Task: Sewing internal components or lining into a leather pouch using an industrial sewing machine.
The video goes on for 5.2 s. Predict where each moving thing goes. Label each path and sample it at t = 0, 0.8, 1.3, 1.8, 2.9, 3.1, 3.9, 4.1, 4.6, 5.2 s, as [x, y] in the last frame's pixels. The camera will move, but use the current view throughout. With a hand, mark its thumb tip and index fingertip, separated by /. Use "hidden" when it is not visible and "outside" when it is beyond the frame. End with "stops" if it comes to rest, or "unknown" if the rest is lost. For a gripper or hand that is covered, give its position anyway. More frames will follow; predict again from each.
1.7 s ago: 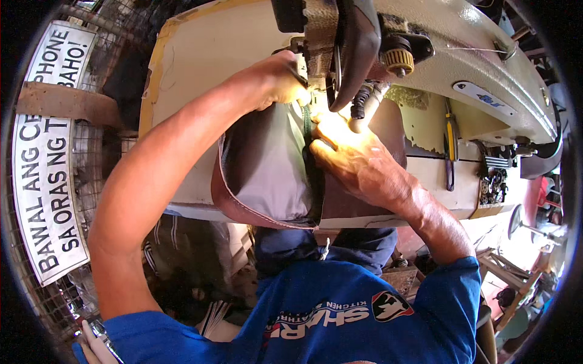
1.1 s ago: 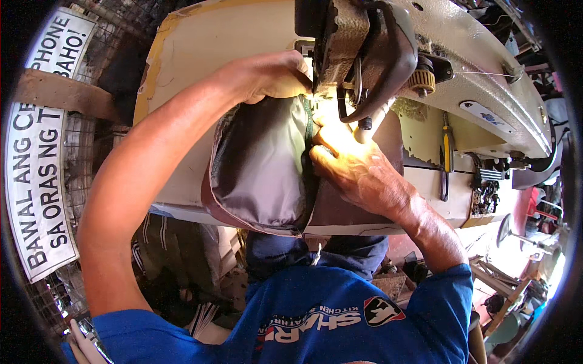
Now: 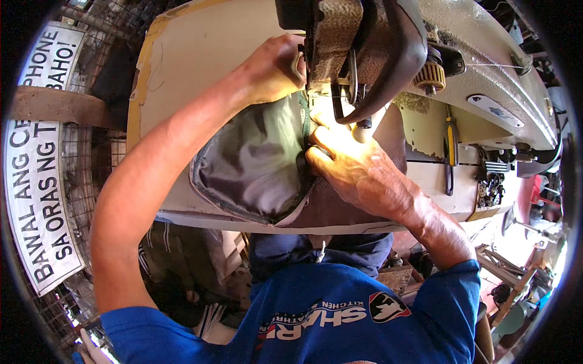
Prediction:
brown leather zip pouch with gray-green lining: [287, 162] [288, 160] [287, 159] [290, 161] [306, 166] stops
left hand: [304, 67]/[305, 64] [306, 65]/[316, 68] [302, 66]/[316, 64] [289, 96]/[298, 84] [295, 144]/[322, 119] stops
right hand: [324, 171]/[319, 158] [322, 170]/[319, 157] [320, 168]/[319, 157] [320, 168]/[318, 156] [339, 134]/[346, 123] [343, 123]/[352, 119] [343, 114]/[353, 113] [343, 114]/[352, 113] [340, 110]/[347, 92] [344, 110]/[352, 95]

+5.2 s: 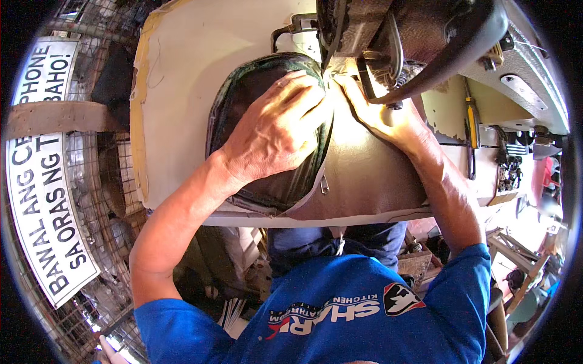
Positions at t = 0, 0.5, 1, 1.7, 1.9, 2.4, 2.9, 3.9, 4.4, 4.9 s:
brown leather zip pouch with gray-green lining: [322, 151] [317, 149] [319, 147] [319, 139] [321, 141] [317, 142] [304, 129] [309, 116] [299, 110] [298, 106]
left hand: [308, 129]/[335, 102] [313, 135]/[326, 106] [314, 128]/[324, 104] [312, 114]/[327, 95] [317, 116]/[333, 99] [320, 117]/[338, 103] [261, 203]/[290, 159] [235, 188]/[269, 159] [209, 147]/[264, 105] [213, 120]/[240, 84]
right hand: [355, 92]/[362, 76] [369, 142]/[364, 120] [372, 138]/[368, 116] [375, 126]/[373, 110] [389, 151]/[388, 134] [471, 163]/[491, 151] [336, 220]/[335, 197] [308, 197]/[320, 185] [328, 207]/[329, 191] [337, 203]/[333, 192]

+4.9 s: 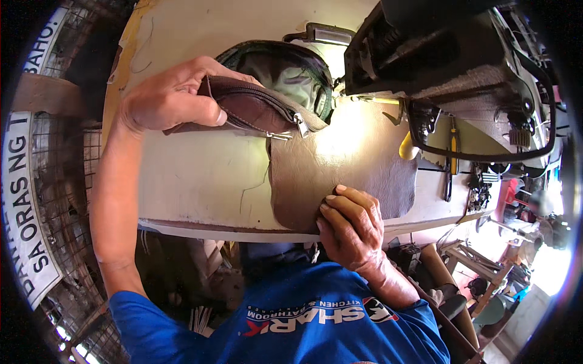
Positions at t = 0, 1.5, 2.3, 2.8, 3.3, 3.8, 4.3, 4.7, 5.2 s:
brown leather zip pouch with gray-green lining: [305, 118] [308, 118] [303, 126] [311, 136] [314, 138] [315, 133] [316, 135] [318, 135] [321, 135]
left hand: [210, 119]/[250, 84] [203, 115]/[241, 96] [195, 129]/[248, 94] [273, 206]/[305, 172] [291, 216]/[311, 184] [289, 214]/[324, 170] [286, 213]/[322, 164] [284, 214]/[322, 165] [294, 215]/[329, 165]
right hand: [325, 218]/[326, 208] [328, 200]/[334, 169] [327, 193]/[331, 159] [333, 187]/[333, 157] [333, 195]/[338, 167] [341, 232]/[333, 209] [331, 225]/[326, 197] [328, 229]/[326, 199] [338, 224]/[339, 205]

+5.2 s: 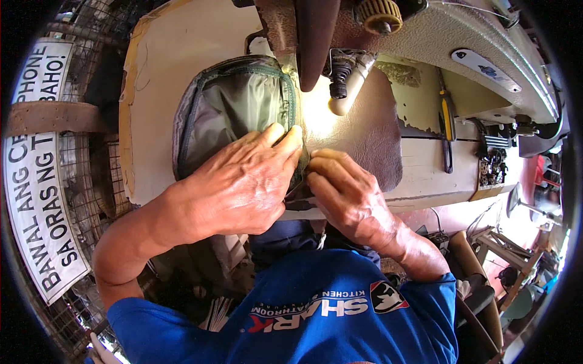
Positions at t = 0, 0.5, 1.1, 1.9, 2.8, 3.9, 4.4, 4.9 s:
brown leather zip pouch with gray-green lining: [288, 116] [288, 112] [287, 134] [288, 141] [284, 138] [291, 140] [293, 121] [291, 132]
left hand: [272, 193]/[298, 143] [274, 184]/[295, 135] [270, 121]/[288, 107] [280, 123]/[286, 113] [270, 123]/[290, 104] [277, 128]/[285, 114] [277, 140]/[300, 124] [267, 159]/[297, 141]
right hand: [318, 201]/[315, 181] [313, 182]/[305, 150] [310, 182]/[303, 154] [319, 184]/[312, 156] [313, 188]/[304, 163] [319, 196]/[308, 165] [317, 190]/[309, 161] [316, 190]/[309, 163]

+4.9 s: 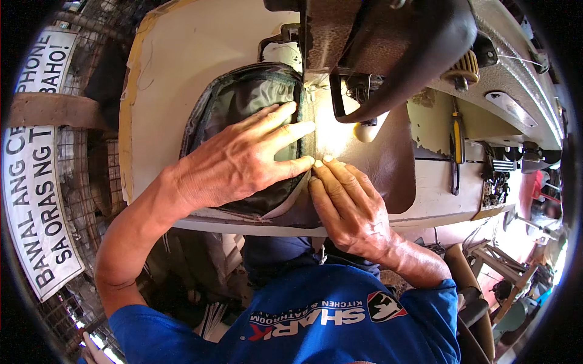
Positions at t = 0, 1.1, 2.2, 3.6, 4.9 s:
brown leather zip pouch with gray-green lining: [302, 146] [308, 125] [305, 143] [302, 130] [296, 116]
left hand: [276, 172]/[309, 156] [290, 165]/[312, 134] [296, 165]/[309, 122] [289, 140]/[302, 117] [275, 183]/[310, 148]
right hand: [324, 207]/[319, 179] [327, 197]/[317, 162] [329, 198]/[320, 163] [323, 179]/[313, 143] [328, 206]/[317, 178]

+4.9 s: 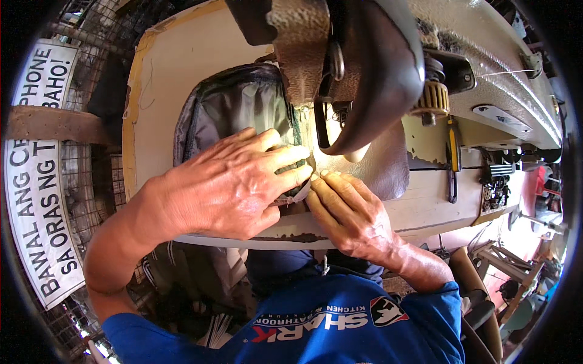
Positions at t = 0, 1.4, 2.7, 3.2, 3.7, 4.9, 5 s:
left hand: [273, 200]/[306, 166] [280, 198]/[312, 155] [256, 148]/[278, 126] [271, 177]/[299, 157] [265, 165]/[287, 154] [288, 189]/[312, 159] [286, 188]/[310, 160]
right hand: [327, 220]/[314, 193] [328, 211]/[316, 178] [300, 164]/[306, 132] [322, 206]/[316, 169] [332, 211]/[321, 177] [339, 206]/[325, 170] [339, 205]/[323, 169]

